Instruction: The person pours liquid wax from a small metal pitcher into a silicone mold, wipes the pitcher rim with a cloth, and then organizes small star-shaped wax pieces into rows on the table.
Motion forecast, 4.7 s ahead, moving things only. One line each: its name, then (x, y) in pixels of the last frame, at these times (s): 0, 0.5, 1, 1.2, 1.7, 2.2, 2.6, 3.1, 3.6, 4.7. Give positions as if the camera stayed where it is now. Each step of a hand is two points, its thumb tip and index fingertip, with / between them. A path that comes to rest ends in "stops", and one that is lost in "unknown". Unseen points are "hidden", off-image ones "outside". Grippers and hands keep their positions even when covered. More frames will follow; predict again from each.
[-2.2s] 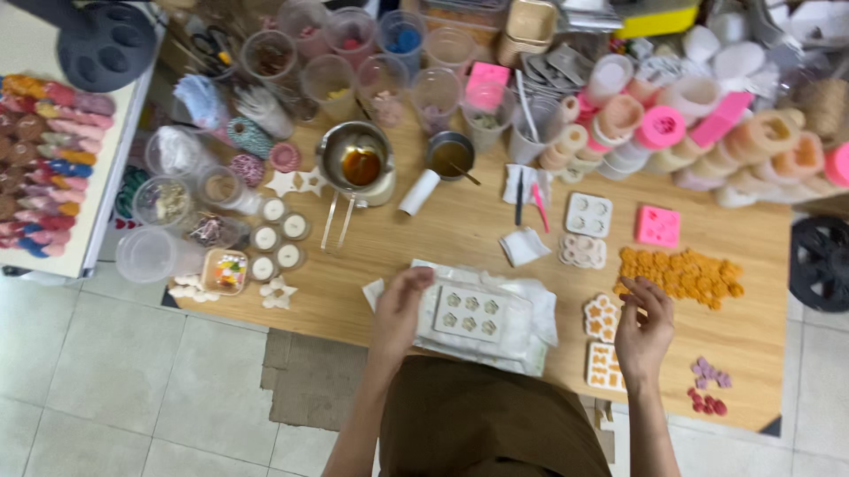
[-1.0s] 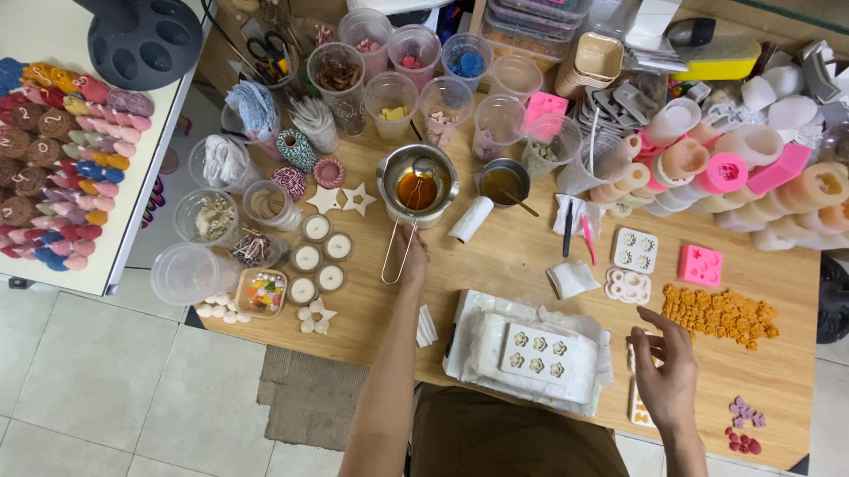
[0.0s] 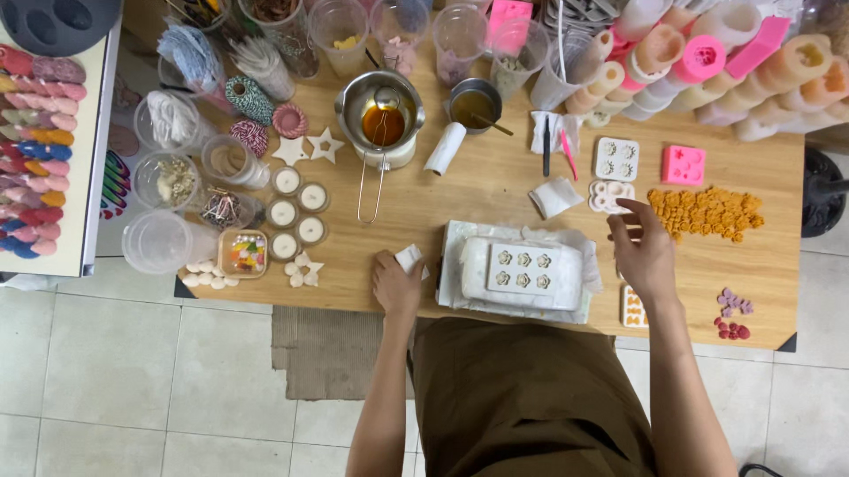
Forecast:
small folded white tissue: (410, 260) (416, 262) (414, 266) (418, 266) (406, 263) (344, 240) (342, 197) (346, 193) (347, 200) (397, 185)
left hand: (422, 262)/(388, 256) (405, 260)/(406, 267) (405, 269)/(418, 269) (401, 266)/(411, 267) (385, 262)/(399, 256) (347, 240)/(323, 227) (338, 198)/(336, 189) (333, 179)/(335, 166) (355, 200)/(330, 176) (402, 195)/(393, 174)
right hand: (613, 220)/(618, 205) (598, 216)/(602, 205) (556, 200)/(569, 194) (560, 191)/(571, 197) (570, 188)/(590, 202) (583, 192)/(590, 196) (579, 198)/(583, 193) (569, 199)/(575, 198) stops

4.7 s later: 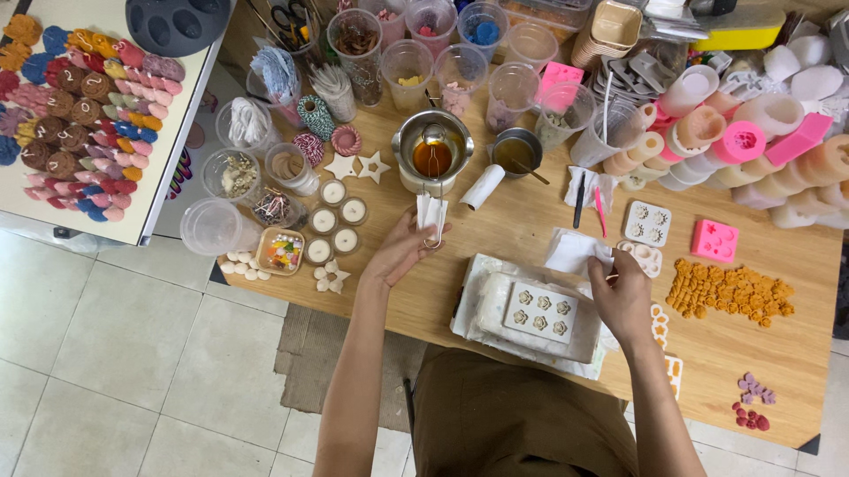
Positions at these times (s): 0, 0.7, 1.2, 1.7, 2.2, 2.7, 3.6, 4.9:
steel melting pot with wire handle: (432, 147) (433, 148) (434, 148) (434, 158) (476, 184) (517, 210) (534, 221) (554, 230)
metal measuring spoon: (434, 139) (434, 139) (434, 139) (434, 139) (434, 139) (507, 204) (534, 234) (549, 247)
small folded white tissue: (431, 215) (432, 211) (444, 213) (441, 212) (480, 255) (514, 289) (523, 297) (531, 301)
wide folded white tissue: (576, 252) (574, 255) (575, 255) (585, 265) (585, 226) (508, 231) (611, 201) (610, 256)
left hand: (433, 226)/(428, 206) (436, 215)/(425, 198) (438, 213)/(453, 203) (445, 219)/(456, 217) (481, 261)/(501, 268) (516, 298)/(535, 307) (525, 312)/(542, 319) (529, 313)/(543, 326)
right hand: (593, 260)/(600, 257) (591, 263)/(597, 260) (590, 263)/(597, 260) (600, 258)/(604, 262) (582, 215)/(595, 213) (516, 236)/(524, 215) (606, 212)/(629, 190) (643, 272)/(602, 255)

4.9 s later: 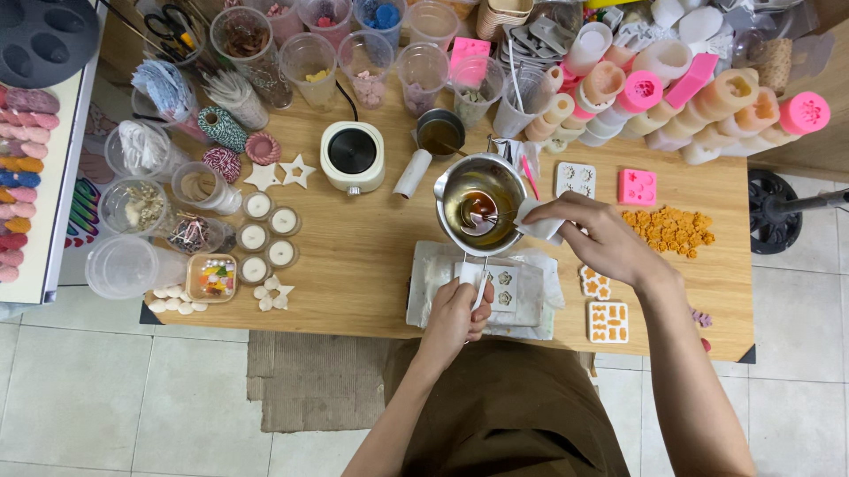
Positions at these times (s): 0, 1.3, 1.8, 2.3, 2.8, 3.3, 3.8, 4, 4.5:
steel melting pot with wire handle: (480, 204) (485, 205) (475, 209) (476, 210) (485, 220) (473, 218) (471, 213) (481, 223) (465, 217)
metal measuring spoon: (483, 219) (476, 202) (484, 193) (485, 207) (492, 223) (477, 216) (472, 213) (487, 229) (465, 202)
small folded white tissue: (472, 277) (476, 275) (471, 277) (476, 280) (492, 288) (479, 290) (480, 286) (489, 292) (472, 296)
wide folded white tissue: (537, 220) (515, 187) (520, 209) (508, 235) (512, 229) (507, 209) (484, 222) (489, 207) (491, 217)
left hand: (472, 289)/(487, 299) (477, 267)/(486, 300) (471, 267)/(480, 304) (468, 267)/(485, 307) (484, 282)/(499, 319) (468, 279)/(491, 316) (471, 278)/(493, 312) (481, 287)/(498, 324) (462, 286)/(484, 319)
right hand: (569, 231)/(530, 221) (502, 193)/(490, 179) (511, 206)/(496, 189) (518, 229)/(495, 212) (513, 233)/(508, 208) (499, 213)/(493, 200) (503, 225)/(493, 210) (497, 220)/(504, 206) (502, 218)/(484, 200)

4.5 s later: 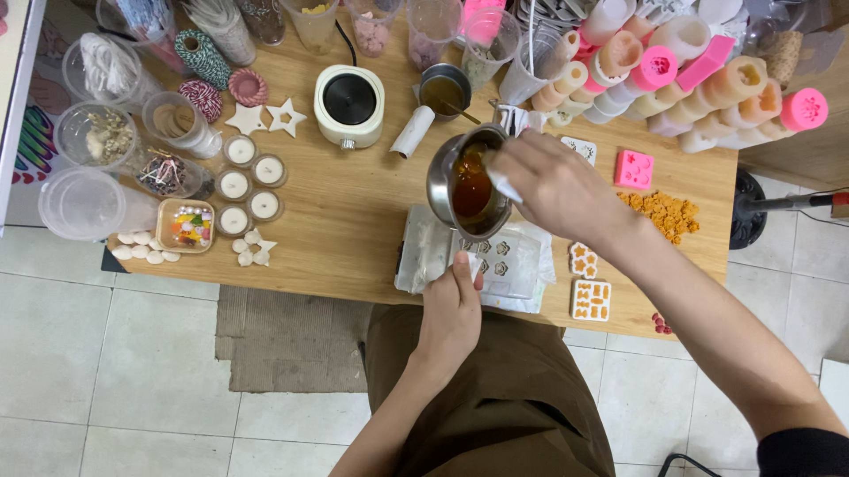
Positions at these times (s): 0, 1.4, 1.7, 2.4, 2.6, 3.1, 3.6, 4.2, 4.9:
steel melting pot with wire handle: (471, 182) (479, 189) (484, 189) (475, 204) (465, 207) (460, 213) (460, 205) (479, 193) (465, 194)
metal measuring spoon: (472, 166) (477, 192) (493, 201) (467, 206) (466, 217) (454, 204) (466, 194) (477, 203) (478, 194)
small folded white tissue: (471, 265) (466, 278) (467, 277) (457, 279) (447, 272) (439, 275) (441, 272) (448, 274) (444, 279)
wide folded white tissue: (503, 183) (526, 211) (529, 216) (510, 237) (496, 228) (472, 210) (486, 211) (514, 209) (512, 222)
left hand: (462, 253)/(480, 289) (453, 264)/(470, 299) (457, 266)/(469, 302) (445, 258)/(461, 305) (439, 247)/(447, 297) (428, 250)/(435, 307) (431, 245)/(436, 304) (437, 258)/(444, 296) (431, 266)/(448, 297)
right hand: (514, 185)/(498, 163) (517, 213)/(508, 191) (521, 208)/(517, 189) (514, 223)/(488, 212) (514, 246)/(482, 240) (497, 229)/(468, 224) (498, 233)/(479, 224) (505, 208)/(505, 194) (511, 220)/(500, 194)

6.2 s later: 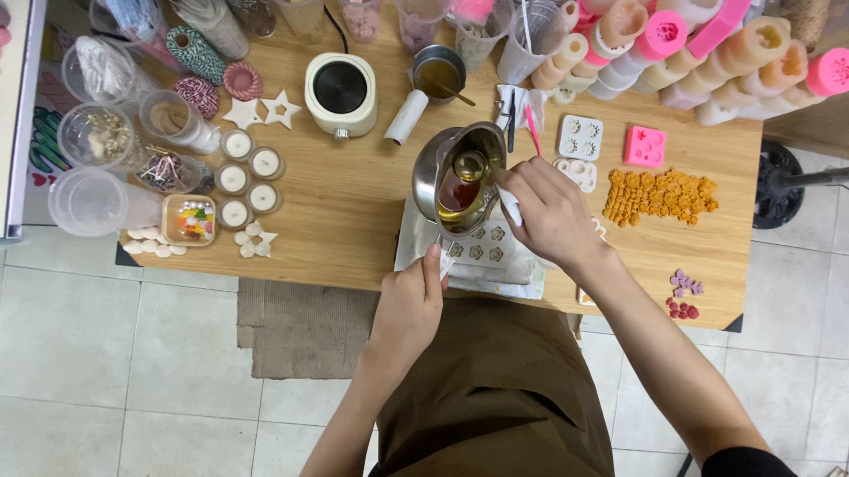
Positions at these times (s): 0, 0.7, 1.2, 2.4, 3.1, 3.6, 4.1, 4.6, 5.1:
steel melting pot with wire handle: (459, 178) (456, 183) (448, 185) (423, 184) (424, 182) (431, 187) (449, 187) (446, 187) (430, 186)
metal measuring spoon: (471, 167) (467, 183) (459, 193) (473, 214) (473, 216) (478, 198) (460, 182) (457, 182) (475, 204)
small folded white tissue: (443, 262) (442, 265) (438, 264) (421, 256) (423, 254) (428, 259) (440, 266) (439, 265) (427, 254)
wide folded white tissue: (509, 205) (511, 187) (512, 194) (509, 247) (498, 269) (538, 230) (488, 214) (503, 202) (528, 223)
left hand: (436, 251)/(441, 280) (435, 255)/(440, 284) (432, 253)/(436, 286) (415, 248)/(421, 272) (415, 246)/(419, 275) (420, 253)/(421, 281) (436, 257)/(434, 290) (434, 255)/(434, 286) (420, 248)/(421, 279)
right hand: (505, 200)/(497, 175) (503, 184)/(499, 174) (503, 190)/(495, 184) (503, 239)/(497, 225) (506, 254)/(488, 244) (526, 211)/(519, 211) (486, 205)/(477, 183) (490, 192)/(486, 186) (516, 211)/(512, 209)

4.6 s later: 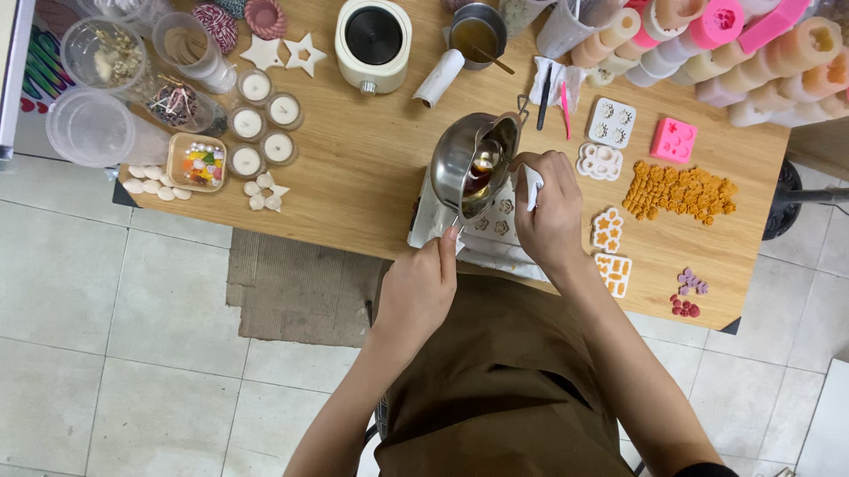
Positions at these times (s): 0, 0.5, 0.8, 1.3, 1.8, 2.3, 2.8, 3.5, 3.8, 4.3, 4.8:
steel melting pot with wire handle: (474, 163) (455, 161) (447, 158) (446, 157) (447, 157) (466, 162) (478, 168) (473, 167) (458, 164) stops
metal measuring spoon: (487, 159) (501, 185) (496, 193) (495, 192) (495, 195) (487, 161) (493, 164) (505, 180) (519, 199) stops
small folded white tissue: (456, 244) (443, 232) (437, 233) (437, 232) (437, 232) (451, 245) (459, 251) (455, 249) (444, 244) stops
wide folded white tissue: (532, 186) (554, 210) (536, 230) (522, 243) (528, 247) (547, 186) (519, 190) (566, 191) (569, 218) (539, 243) (524, 260)
left hand: (454, 233)/(447, 266) (438, 225)/(433, 257) (432, 223)/(428, 250) (431, 223)/(427, 255) (432, 222)/(428, 256) (447, 232)/(439, 267) (456, 240)/(448, 270) (451, 238)/(444, 264) (439, 232)/(432, 261) stops
right hand: (520, 174)/(518, 166) (543, 197)/(540, 194) (528, 218)/(524, 208) (519, 234)/(512, 216) (522, 231)/(516, 220) (534, 175)/(528, 170) (508, 181)/(511, 165) (555, 177)/(548, 180) (557, 205)/(553, 204) (534, 237)/(533, 219) (531, 246)/(522, 231)

